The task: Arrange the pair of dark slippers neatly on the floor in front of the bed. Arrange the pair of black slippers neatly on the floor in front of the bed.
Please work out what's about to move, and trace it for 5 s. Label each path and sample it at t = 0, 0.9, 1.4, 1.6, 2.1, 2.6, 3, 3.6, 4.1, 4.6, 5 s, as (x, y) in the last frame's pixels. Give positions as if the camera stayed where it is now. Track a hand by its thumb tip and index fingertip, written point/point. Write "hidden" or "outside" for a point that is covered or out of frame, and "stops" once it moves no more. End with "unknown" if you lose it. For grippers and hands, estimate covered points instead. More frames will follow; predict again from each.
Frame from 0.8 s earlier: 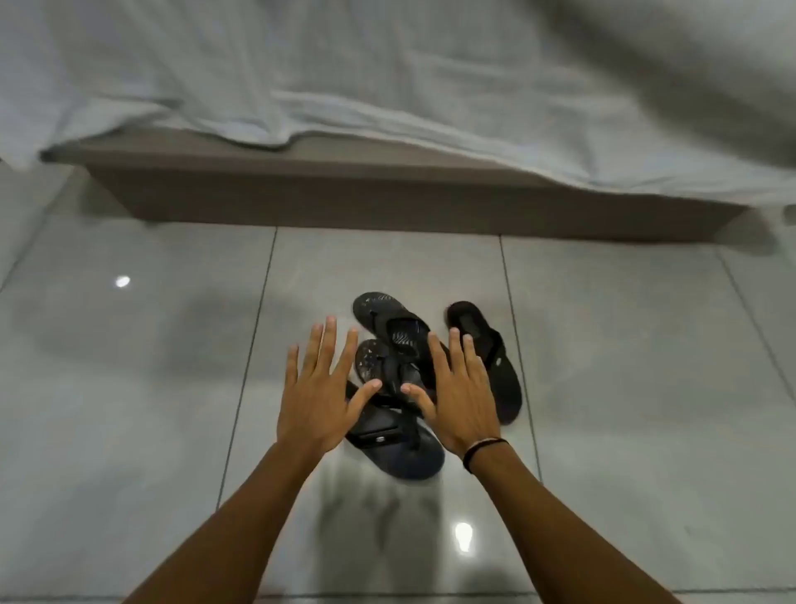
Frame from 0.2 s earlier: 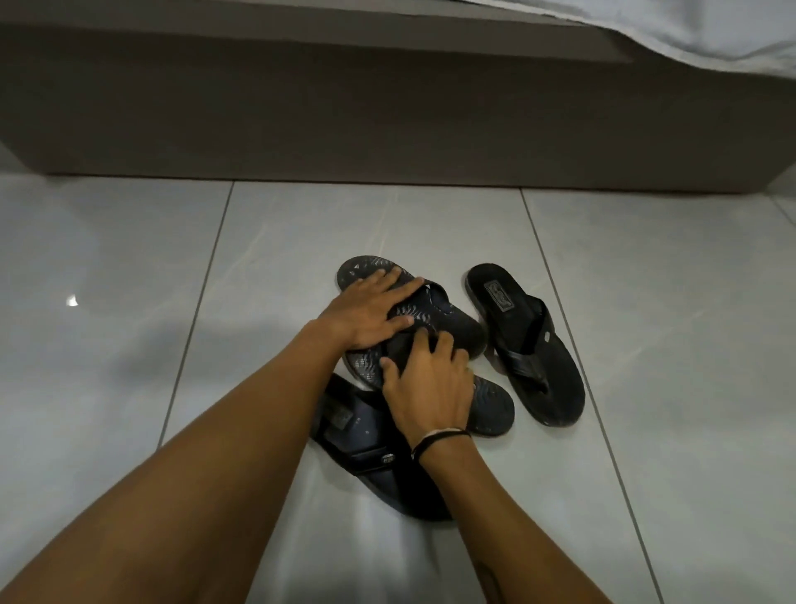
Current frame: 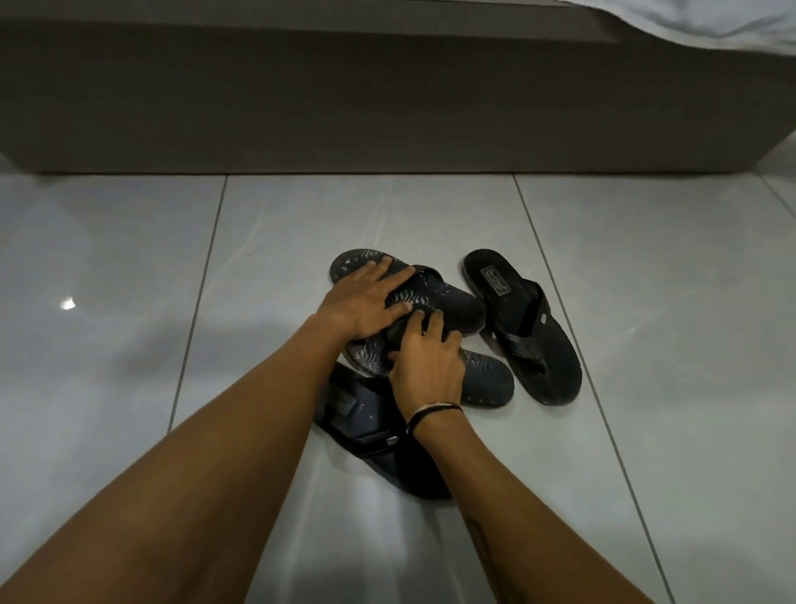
dark patterned flip-flop: (408, 293) (280, 339) (229, 399) (229, 401) (228, 408) (221, 417) (237, 426) stops
dark patterned flip-flop: (429, 369) (347, 335) (303, 386) (302, 391) (301, 402) (293, 415) (313, 418) stops
black slipper with heel label: (381, 431) (381, 431) (381, 431) (381, 431) (381, 431) (381, 431) (381, 431) (436, 478) (467, 475) (491, 398) (496, 386)
black slipper with heel label: (522, 326) (522, 326) (522, 326) (522, 326) (522, 326) (522, 326) (522, 326) (534, 302) (554, 328) (571, 355) (565, 356)
left hand: (411, 302)/(410, 265) (284, 342)/(281, 315) (238, 391)/(244, 330) (242, 393)/(241, 333) (241, 398)/(242, 336) (240, 402)/(240, 340) (384, 389)/(374, 334) (515, 495)/(510, 464) (550, 494)/(497, 430) (513, 444)/(534, 353) (505, 428)/(478, 324)
right hand: (399, 357)/(423, 319) (335, 372)/(357, 305) (308, 428)/(299, 346) (309, 435)/(302, 350) (312, 448)/(297, 358) (307, 464)/(292, 363) (451, 330)/(476, 282) (541, 345)/(548, 358) (548, 349)/(562, 320) (566, 364)/(576, 361) (552, 392)/(553, 335)

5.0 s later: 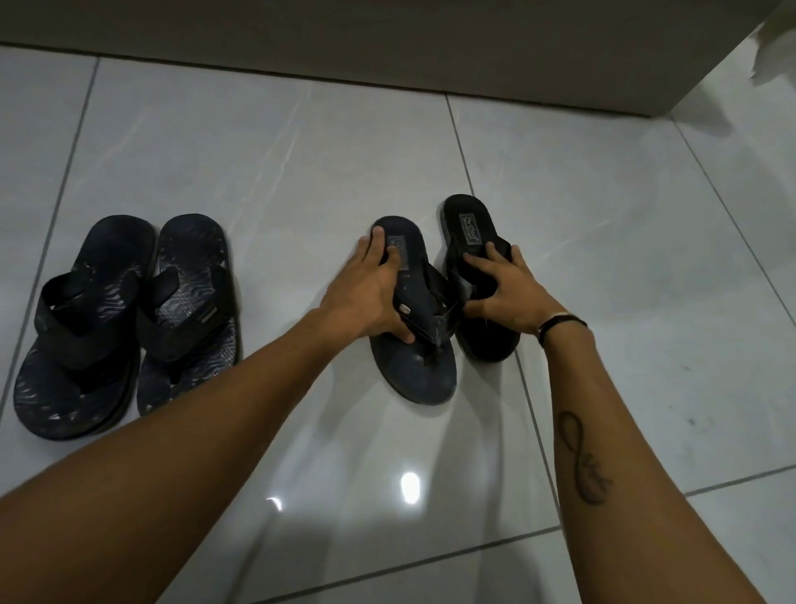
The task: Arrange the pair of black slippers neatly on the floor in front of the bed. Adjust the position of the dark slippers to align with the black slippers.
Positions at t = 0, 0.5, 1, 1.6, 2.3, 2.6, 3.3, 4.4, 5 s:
dark patterned flip-flop: (88, 326) (88, 326) (88, 326) (60, 329) outside outside outside hidden hidden
dark patterned flip-flop: (189, 316) (189, 316) (189, 316) (163, 322) outside outside outside hidden hidden
black slipper with heel label: (414, 310) (413, 299) (407, 295) (407, 295) (407, 295) (407, 295) (407, 295) (424, 302) (545, 322)
black slipper with heel label: (480, 278) (481, 286) (478, 287) (478, 287) hidden hidden hidden (490, 294) (595, 308)
left hand: (414, 342)/(393, 240) (412, 327)/(397, 232) (388, 310)/(358, 215) (113, 394)/(120, 251) outside outside outside (449, 371)/(431, 268) (576, 385)/(550, 293)
right hand: (463, 308)/(470, 255) (476, 329)/(466, 273) (421, 263)/(437, 201) (175, 386)/(189, 260) outside outside outside (477, 343)/(478, 270) (598, 361)/(579, 296)

